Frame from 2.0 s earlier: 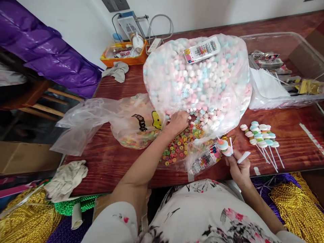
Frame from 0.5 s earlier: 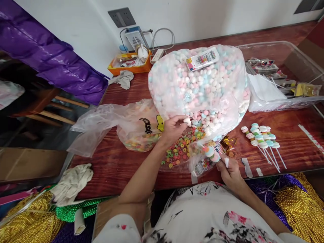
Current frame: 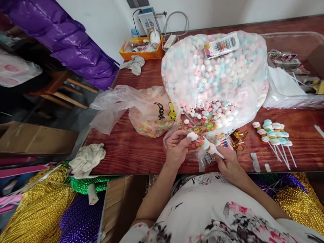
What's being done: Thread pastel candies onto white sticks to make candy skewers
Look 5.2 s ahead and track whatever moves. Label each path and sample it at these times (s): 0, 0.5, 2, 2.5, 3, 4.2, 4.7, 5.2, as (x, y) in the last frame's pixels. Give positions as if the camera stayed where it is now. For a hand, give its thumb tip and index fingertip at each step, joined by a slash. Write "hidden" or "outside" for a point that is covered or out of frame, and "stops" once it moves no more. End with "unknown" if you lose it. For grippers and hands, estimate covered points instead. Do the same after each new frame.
pastel candy skewer: (207, 145) (205, 146) (199, 148) (201, 145) (302, 137) (290, 136) stops
white round candy: (192, 136) (193, 141) (193, 141) (195, 140) (298, 130) hidden hidden hidden
bunch of white sticks: (218, 153) (217, 154) (216, 158) (212, 156) (313, 138) outside outside (254, 164)
white round candy: (186, 122) (186, 122) (186, 122) (186, 122) (186, 122) (187, 125) (189, 126) (191, 127)
left hand: (191, 139)/(187, 134) (193, 145)/(187, 143) (192, 146)/(191, 140) unknown
right hand: (217, 154)/(217, 160) (213, 156)/(213, 162) (205, 158)/(205, 166) (209, 156)/(205, 158) (304, 146)/(308, 152) outside (321, 159)/(323, 161) (235, 158)/(228, 145)

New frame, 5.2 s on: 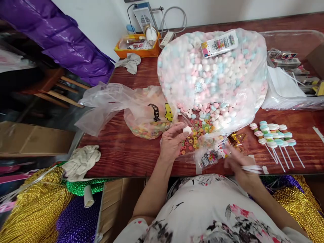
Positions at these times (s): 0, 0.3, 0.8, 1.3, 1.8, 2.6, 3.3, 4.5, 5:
bunch of white sticks: (252, 169) (217, 161) (214, 159) (212, 161) (214, 157) (223, 151) (234, 152) (215, 156) (244, 148)
white stick for a candy skewer: hidden (191, 146) (194, 146) (191, 147) (193, 148) (202, 143) (217, 144) (197, 144) (224, 139)
white round candy: (187, 130) (181, 139) (184, 139) (181, 139) (185, 138) (205, 146) (217, 144) (201, 148) (227, 142)
green candy ring: hidden hidden hidden hidden hidden hidden hidden (198, 144) (225, 138)
left hand: (189, 134)/(186, 127) (183, 143)/(181, 137) (188, 146)/(184, 141) (183, 143)/(177, 135) (186, 141)/(182, 136) (200, 156)/(204, 146) (202, 127)/(205, 124) (197, 143)/(189, 125) (204, 117)/(203, 118)
right hand: (232, 162)/(225, 149) (206, 160)/(195, 151) (208, 160)/(197, 151) (205, 162)/(194, 153) (199, 160)/(191, 149) (206, 152)/(202, 157) (219, 151)/(217, 158) (202, 154)/(199, 161) (226, 147)/(227, 156)

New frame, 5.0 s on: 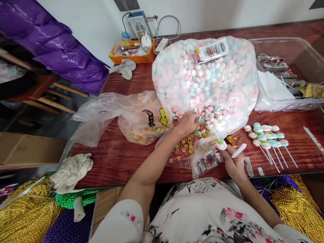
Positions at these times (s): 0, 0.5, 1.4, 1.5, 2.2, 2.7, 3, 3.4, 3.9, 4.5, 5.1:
bunch of white sticks: (239, 151) (234, 160) (206, 164) (207, 167) (210, 168) (208, 165) (212, 166) (213, 163) (219, 162) (240, 158) (206, 159)
white stick for a candy skewer: (219, 142) (217, 146) (189, 153) (190, 153) (191, 155) (189, 154) (188, 154) (190, 154) (198, 151) (221, 147) (195, 152)
white round candy: (222, 145) (220, 151) (195, 158) (196, 159) (195, 160) (194, 158) (193, 160) (193, 159) (201, 156) (223, 151) (199, 154)
green candy ring: (220, 142) (217, 147) (192, 155) (192, 155) (192, 156) (190, 155) (189, 156) (191, 155) (198, 152) (221, 147) (196, 152)
pale blue round candy: hidden hidden (177, 142) (176, 144) (181, 147) (180, 145) (179, 144) (184, 146) (196, 149) (219, 143) (192, 149)
left hand: (199, 121)/(198, 122) (198, 124)/(199, 123) (178, 148)/(168, 135) (180, 150)/(168, 136) (181, 151)/(180, 148) unknown
right hand: (221, 151)/(222, 160) (221, 155)/(220, 162) (200, 164)/(199, 172) (201, 166)/(199, 172) (200, 167)/(198, 173) (197, 165)/(194, 171) (195, 166)/(193, 173) (194, 164)/(192, 172) (203, 159)/(202, 169) (222, 157)/(220, 163) (205, 159)/(195, 159)

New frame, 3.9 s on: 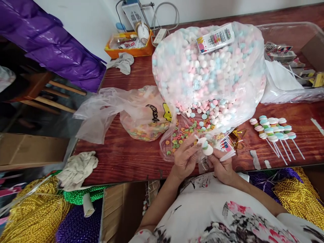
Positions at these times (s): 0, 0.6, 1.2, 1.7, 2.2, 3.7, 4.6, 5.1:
bunch of white sticks: (227, 155) (248, 151) (213, 152) (216, 153) (222, 150) (212, 160) (211, 155) (214, 155)
white stick for a candy skewer: (205, 145) (227, 140) (201, 146) (203, 144) (209, 140) (200, 148) stops
white round candy: (208, 150) (229, 145) (205, 148) (207, 147) (214, 144) (206, 151) (204, 149) (204, 152)
green candy ring: (205, 146) (227, 141) (202, 147) (204, 144) (211, 141) (202, 149) (200, 147) hidden
pale blue round candy: (203, 142) (226, 137) (198, 144) (199, 141) (207, 138) (197, 146) (196, 145) (200, 147)
left hand: (196, 153)/(200, 145) (192, 126)/(196, 125) (191, 146)/(185, 142) (184, 141)/(184, 141) (182, 128)/(187, 128) (186, 145)/(186, 138) (191, 147)/(194, 139) (197, 152)/(200, 142)
right hand: (210, 153)/(209, 163) (228, 150)/(227, 156) (212, 153)/(202, 153) (213, 153)/(204, 155) (219, 150)/(219, 158) (217, 159)/(203, 153) (210, 155)/(203, 157) (205, 156)/(210, 165)

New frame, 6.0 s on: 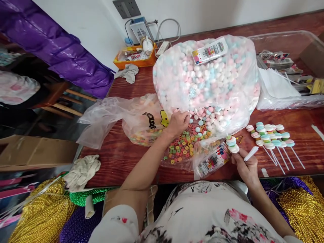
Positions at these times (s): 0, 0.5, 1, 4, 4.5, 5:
bunch of white sticks: (251, 154) (243, 154) (234, 158) (199, 153) outside (294, 151)
white stick for a candy skewer: (232, 144) (226, 144) (218, 147) (187, 145) (312, 133) hidden
white round candy: (234, 148) (229, 148) (221, 151) (191, 150) (315, 140) hidden
pale blue round candy: (231, 141) (225, 141) (216, 145) (186, 145) (311, 132) hidden
pastel round candy: hidden hidden hidden (182, 140) (308, 124) hidden
left hand: (189, 117)/(190, 120) (200, 124)/(204, 124) (198, 128)/(203, 129) (178, 141)/(181, 135) (163, 142)/(163, 137) (177, 140)/(180, 139)
right hand: (232, 153)/(234, 163) (228, 152)/(230, 161) (223, 156)/(224, 165) (194, 152)/(195, 162) (299, 144)/(308, 156) (268, 148)/(267, 144)

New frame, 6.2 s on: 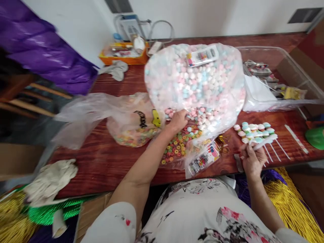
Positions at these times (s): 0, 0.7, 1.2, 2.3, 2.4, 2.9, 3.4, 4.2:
bunch of white sticks: (264, 142) (256, 146) (194, 149) (195, 146) (194, 145) (229, 133) (213, 144) (212, 144)
pale blue round candy: hidden (181, 123) (165, 143) (176, 145) (180, 146) (219, 136) (205, 149) (204, 149)
white stick for a candy skewer: hidden hidden (183, 148) (186, 154) (187, 155) (219, 138) (205, 148) (204, 148)
left hand: (186, 119)/(188, 117) (187, 125)/(181, 118) (169, 149)/(163, 141) (179, 148)/(176, 147) (183, 152)/(183, 148) (180, 128)/(182, 128) (178, 129)/(181, 127) (182, 126)/(183, 129)
right hand: (247, 145)/(248, 146) (244, 147)/(240, 147) (195, 157)/(186, 150) (190, 159)/(186, 156) (189, 158)/(186, 157) (219, 144)/(220, 147) (209, 153)/(208, 158) (207, 154)/(208, 161)

